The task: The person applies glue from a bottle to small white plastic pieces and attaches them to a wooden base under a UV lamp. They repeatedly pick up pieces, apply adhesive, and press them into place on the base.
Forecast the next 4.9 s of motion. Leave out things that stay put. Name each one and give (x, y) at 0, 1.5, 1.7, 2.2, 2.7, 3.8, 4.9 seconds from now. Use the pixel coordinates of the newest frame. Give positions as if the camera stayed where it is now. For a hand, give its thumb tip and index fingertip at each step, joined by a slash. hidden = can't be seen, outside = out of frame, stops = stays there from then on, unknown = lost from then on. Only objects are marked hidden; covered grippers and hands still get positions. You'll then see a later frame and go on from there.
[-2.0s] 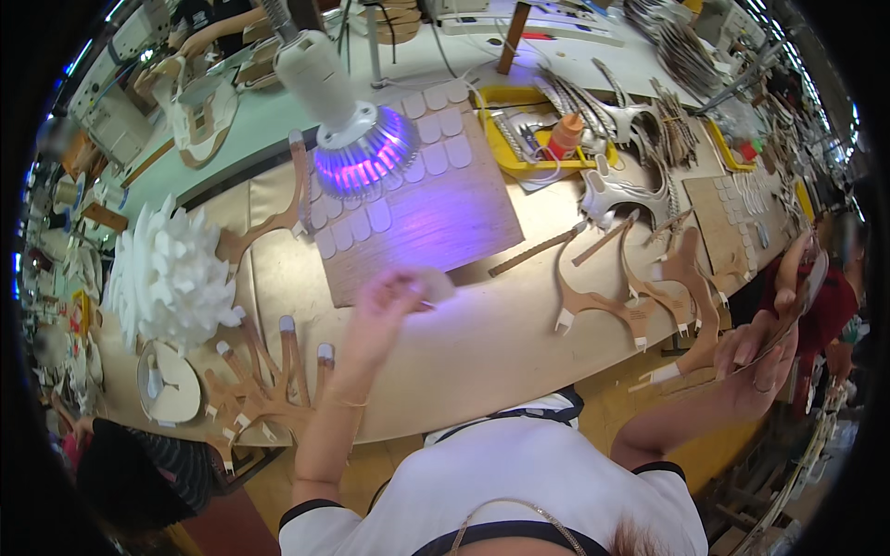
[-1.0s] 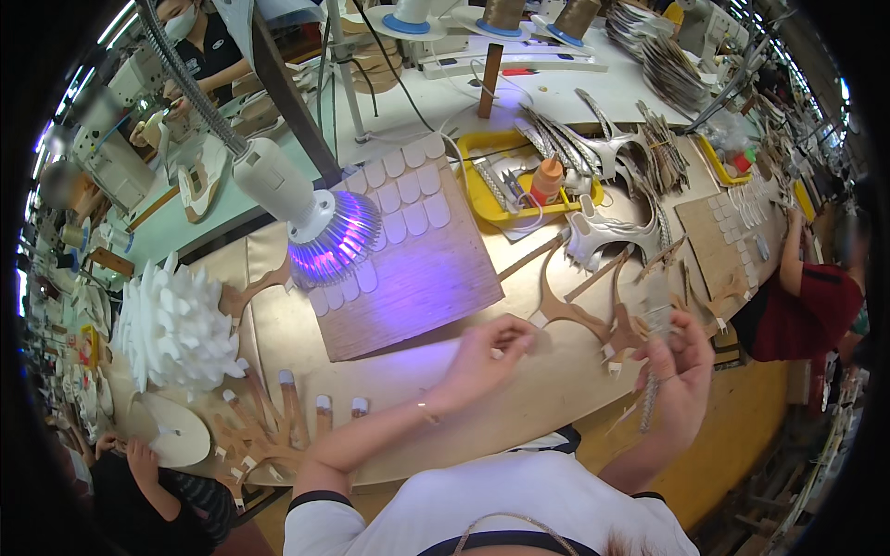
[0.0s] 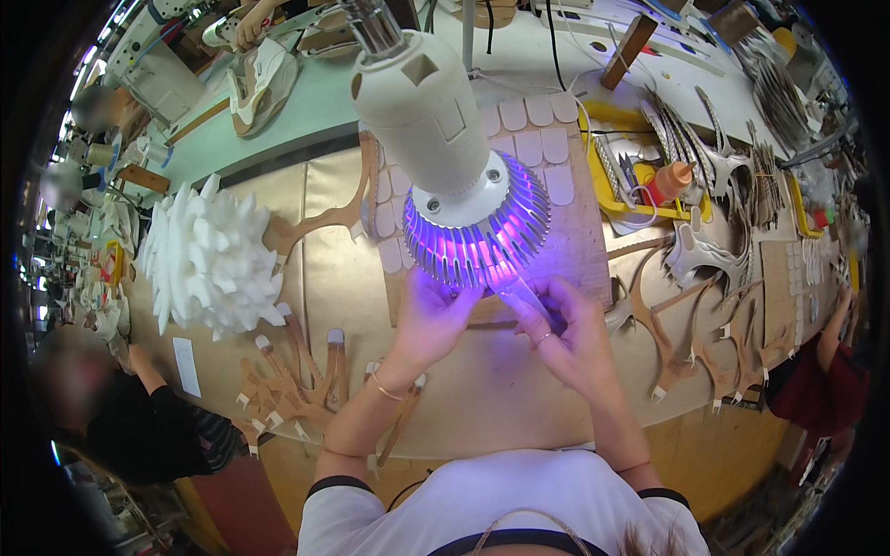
left hand: (482, 277)/(478, 248) (478, 293)/(472, 262) (477, 293)/(469, 263) (492, 307)/(471, 257) (484, 299)/(466, 258) (471, 271)/(503, 254) (480, 270)/(485, 249)

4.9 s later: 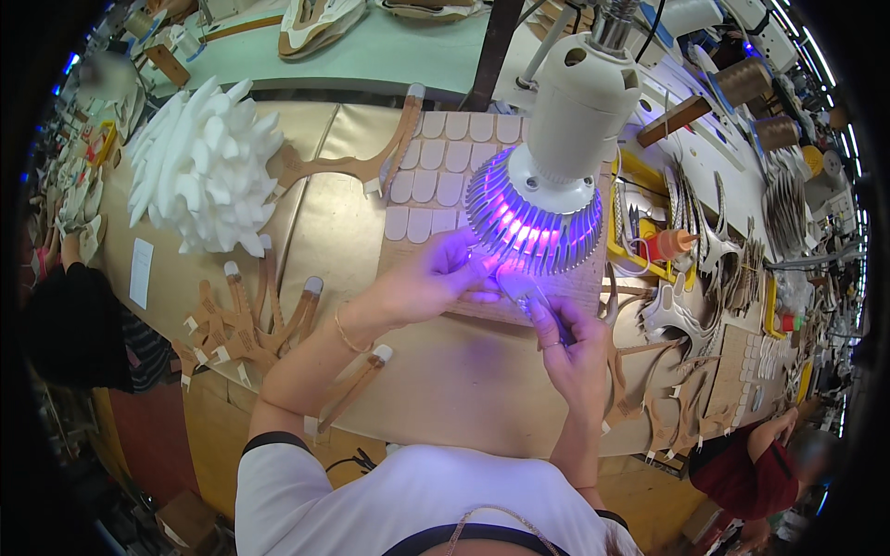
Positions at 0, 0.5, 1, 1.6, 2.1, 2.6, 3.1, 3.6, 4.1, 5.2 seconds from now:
branched tan and silver shoe strap piece: (531, 296) (527, 300) (525, 302) (541, 370) (795, 382) (671, 301) (780, 279) (676, 321) stops
branched tan and silver shoe strap piece: (350, 167) (350, 167) (350, 167) (350, 167) (350, 167) (350, 167) (350, 167) (350, 167) (350, 167) (379, 151)
small white rounded tab: (512, 275) (510, 273) (504, 269) (513, 322) (809, 333) (672, 255) (789, 242) hidden hidden hidden
left hand: (493, 263)/(499, 245) (516, 262)/(517, 252) (516, 280)/(517, 273) (500, 316)/(508, 317) (502, 395)/(507, 385) (581, 490)/(595, 462) unknown

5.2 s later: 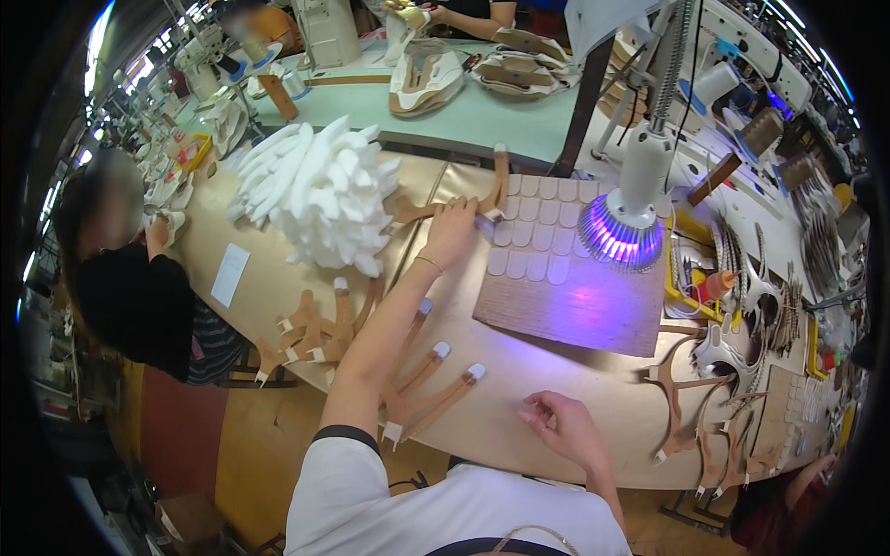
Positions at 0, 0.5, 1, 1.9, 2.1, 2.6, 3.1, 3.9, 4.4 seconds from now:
branched tan and silver shoe strap piece: (480, 206) (524, 265) (682, 447) (687, 357) (659, 347) (616, 312) (753, 408) (607, 319) (604, 321)
small white rounded tab: (558, 270) (558, 270) (558, 270) (577, 286) (608, 349) (609, 282) (589, 290) (598, 292) (597, 293)
left hand: (463, 219)/(470, 202) (468, 298)/(488, 273) (612, 462)/(649, 422) (546, 286)/(562, 283) (574, 338)/(594, 346) (580, 300)/(591, 290) (564, 279)/(574, 269) (573, 288)/(575, 268) (573, 295)/(576, 276)
right hand: (528, 417)/(532, 403) (594, 366)/(578, 360) (752, 410)/(729, 407) (679, 368)/(670, 372) (639, 351)/(638, 341) (598, 317)/(606, 302) (764, 408)/(783, 385) (595, 320)/(598, 320) (593, 323)/(593, 318)

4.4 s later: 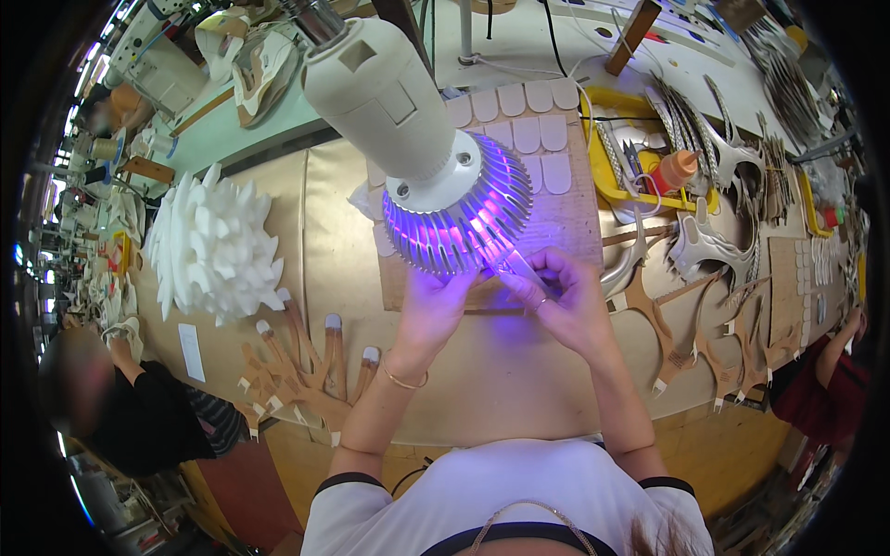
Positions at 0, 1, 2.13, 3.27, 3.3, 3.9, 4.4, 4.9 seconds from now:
branched tan and silver shoe strap piece: (526, 274) (526, 274) (524, 282) (818, 128) (800, 115) (702, 248) stops
branched tan and silver shoe strap piece: (390, 410) (390, 410) (390, 410) (390, 410) (390, 410) (397, 399) (371, 414) (329, 520)
small white rounded tab: (498, 250) (500, 252) (495, 253) (802, 74) (781, 69) hidden hidden hidden
left hand: (474, 257)/(473, 230) (477, 264)/(470, 239) (498, 256)/(486, 235) (523, 354)/(531, 337) (523, 359)/(531, 340) (400, 378)/(382, 369) (383, 410)/(366, 399) (374, 524)/(355, 483)
right hand: (511, 282)/(514, 272) (516, 279)/(517, 277) (518, 286)/(518, 289) (826, 172)/(821, 159) (806, 145)/(803, 132) (738, 248)/(740, 224) (700, 313)/(703, 279) (625, 405)/(632, 357)

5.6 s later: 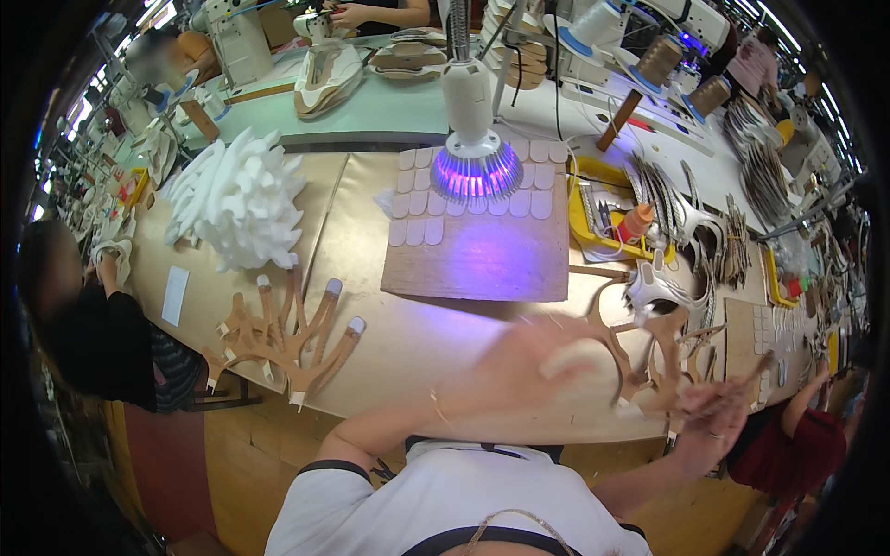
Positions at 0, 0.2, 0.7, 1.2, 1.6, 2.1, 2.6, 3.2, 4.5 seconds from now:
branched tan and silver shoe strap piece: (681, 382) (716, 413) (687, 370) (579, 304) (552, 277) (537, 253) (506, 256) (504, 261) (532, 268)
small white rounded tab: (434, 231) (434, 231) (434, 231) (396, 219) (522, 295) (487, 258) (477, 238) (496, 242) (553, 250)
left hand: (577, 361)/(581, 327) (456, 252)/(442, 232) (441, 256)/(426, 255) (402, 229)/(399, 224) (512, 307)/(512, 288) (482, 262)/(492, 253) (471, 249)/(473, 231) (496, 258)/(495, 258) (525, 275)/(530, 267)
right hand: (738, 405)/(730, 379) (761, 406)/(760, 383) (717, 349)/(705, 338) (591, 302)/(579, 308) (536, 301)/(541, 286) (521, 279)/(530, 268) (503, 284)/(505, 284) (495, 294)/(506, 293) (549, 264)/(546, 258)

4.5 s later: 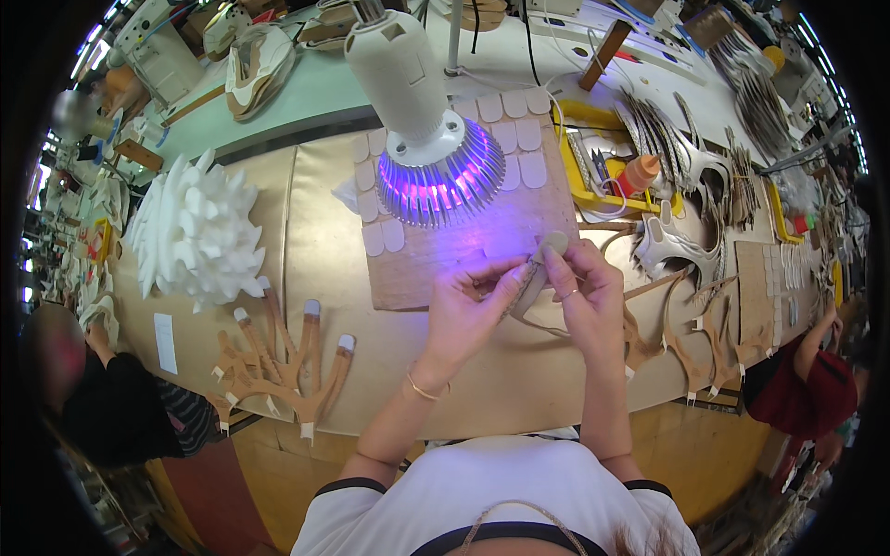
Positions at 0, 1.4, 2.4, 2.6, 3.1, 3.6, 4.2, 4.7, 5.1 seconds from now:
branched tan and silver shoe strap piece: (531, 285) (536, 304) (542, 328) (541, 332) (543, 339) (544, 341) (539, 334) (527, 326) (521, 318)
small white rounded tab: (553, 243) (556, 258) (553, 302) (552, 311) hidden hidden (536, 294) (548, 281) (550, 288)
left hand: (521, 272)/(526, 258) (528, 284)/(530, 273) (538, 316)/(547, 304) (537, 321)/(548, 309) (541, 333)/(554, 320) (551, 338)/(549, 326) (541, 313)/(538, 324) (520, 291)/(533, 294) (515, 279)/(527, 283)
right hand: (549, 255)/(544, 244) (548, 266)/(544, 257) (566, 310)/(569, 294) (568, 313)/(569, 300) (569, 321)/(572, 310) (556, 321)/(559, 310) (556, 296)/(563, 268) (545, 308)/(540, 302) (543, 311)/(537, 311)

